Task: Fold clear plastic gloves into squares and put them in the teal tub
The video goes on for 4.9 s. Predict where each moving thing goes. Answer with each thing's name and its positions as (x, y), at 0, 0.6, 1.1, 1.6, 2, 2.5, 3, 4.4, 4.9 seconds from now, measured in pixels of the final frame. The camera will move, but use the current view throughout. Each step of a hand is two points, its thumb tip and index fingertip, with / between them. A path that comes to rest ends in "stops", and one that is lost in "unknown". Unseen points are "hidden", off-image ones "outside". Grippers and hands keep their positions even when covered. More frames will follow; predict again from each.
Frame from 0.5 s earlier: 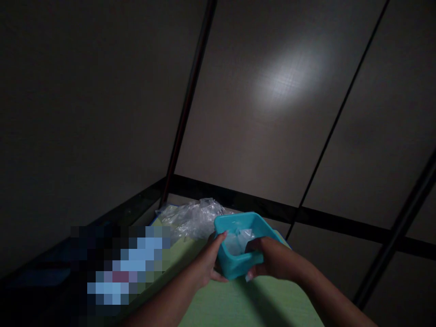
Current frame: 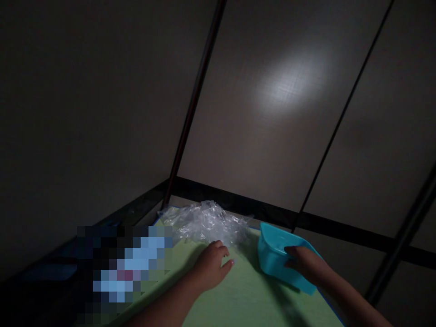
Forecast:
teal plastic tub: (287, 259) (274, 244) (281, 242) stops
clear plastic glove: hidden hidden (235, 241) (235, 241) (254, 253) (252, 261) (265, 260) (280, 272) (263, 263)
left hand: (234, 261)/(232, 259) (231, 269)/(229, 260) (217, 255)/(212, 235) (223, 253)/(219, 230) (224, 261)/(225, 251) (221, 267)/(220, 259) (227, 259)/(225, 254) (239, 260)/(238, 262) (224, 245)/(214, 249)
right hand: (289, 265)/(286, 260) (269, 242)/(269, 229) (218, 244)/(221, 234) (242, 236)/(238, 229) (238, 252)/(235, 247) (238, 265)/(240, 258) (238, 256)/(239, 257) (251, 248)/(250, 255) (255, 251)/(258, 257)

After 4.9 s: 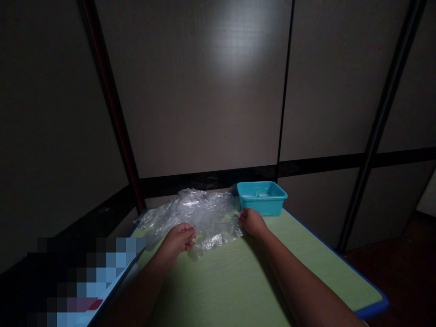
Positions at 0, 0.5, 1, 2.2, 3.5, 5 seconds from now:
clear plastic glove: (215, 234) (212, 237) (215, 241) (211, 250) (211, 252) (211, 243)
left hand: (199, 226)/(193, 233) (212, 238)/(209, 218) (207, 234)/(198, 239) (194, 225)/(191, 223) (218, 262)/(217, 238) (223, 258)/(222, 233)
right hand: (238, 216)/(242, 220) (215, 226)/(217, 230) (231, 212)/(234, 218) (239, 224)/(241, 230) (217, 238)/(215, 224) (228, 238)/(225, 219)

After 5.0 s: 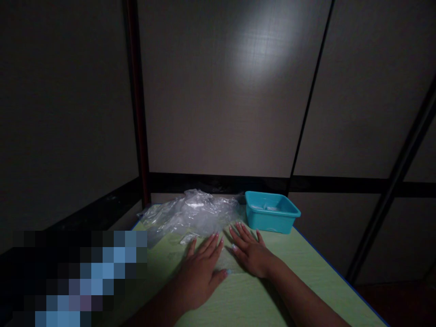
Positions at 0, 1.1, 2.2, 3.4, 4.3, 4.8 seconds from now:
clear plastic glove: (225, 259) (215, 263) (222, 262) (227, 262) stops
left hand: (226, 272)/(226, 243) (238, 307)/(229, 258) (210, 232)/(215, 239) (195, 222)/(222, 229) (197, 222)/(222, 232) (198, 221)/(221, 232)
right hand: (233, 249)/(230, 229) (232, 251)/(228, 233) (241, 247)/(237, 231) (241, 247)/(237, 236) (241, 249)/(237, 241) (242, 250)/(237, 241)

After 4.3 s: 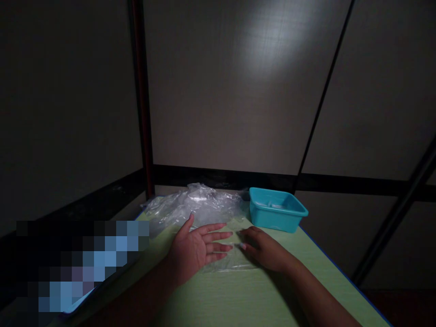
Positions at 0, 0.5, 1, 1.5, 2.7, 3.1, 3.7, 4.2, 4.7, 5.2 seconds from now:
clear plastic glove: (230, 258) (230, 257) (225, 258) (225, 257) (223, 262) (219, 269) (219, 269) (223, 268) stops
left hand: (198, 216)/(224, 227) (199, 215)/(223, 227) (202, 218)/(219, 229) (216, 236)/(214, 241) (205, 245)/(202, 246) (207, 239)/(204, 242) (212, 250)/(207, 248) (217, 258)/(216, 246) (218, 253)/(215, 256) (214, 248)/(205, 253)
right hand: (243, 246)/(239, 237) (244, 247)/(239, 237) (244, 247)/(239, 237) (247, 241)/(245, 236) (251, 247)/(251, 244) (248, 249)/(246, 244) (248, 251)/(248, 246) (245, 250)/(248, 249) (247, 236)/(249, 236) (246, 240)/(248, 245)

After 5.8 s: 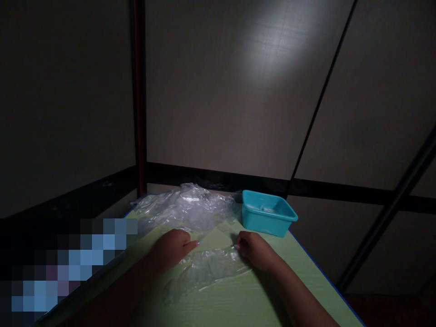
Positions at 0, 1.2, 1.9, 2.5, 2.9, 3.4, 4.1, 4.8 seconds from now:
clear plastic glove: (208, 267) (219, 258) (215, 261) (210, 268) (214, 270) (215, 268) (211, 264) (217, 265)
left hand: (198, 241)/(183, 252) (217, 307)/(229, 261) (226, 298)/(229, 249) (228, 296)/(230, 257) (224, 287)/(222, 255) (218, 280)/(215, 249) (216, 279)/(215, 245) (214, 277)/(212, 245)
right hand: (242, 247)/(239, 249) (240, 239)/(241, 240) (237, 242)/(237, 246) (237, 248)/(237, 252) (239, 251)/(239, 256) (251, 249)/(251, 253) (215, 264)/(211, 241) unknown

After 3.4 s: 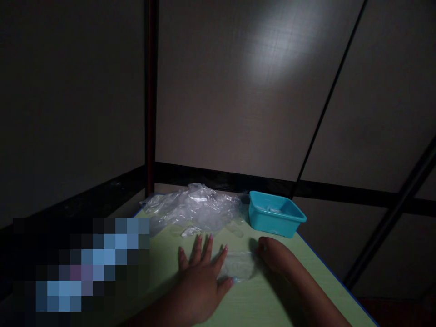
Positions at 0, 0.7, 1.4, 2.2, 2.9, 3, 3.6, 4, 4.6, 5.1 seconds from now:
clear plastic glove: (226, 267) (224, 263) (230, 264) (235, 264) (240, 262) (240, 262) (237, 263) stops
left hand: (233, 278)/(227, 248) (230, 277)/(226, 244) (229, 276)/(223, 244) (225, 274)/(229, 248) (231, 302)/(245, 271) (230, 299)/(244, 271) (230, 294)/(240, 271) stops
right hand: (261, 249)/(261, 253) (228, 263)/(223, 240) unknown

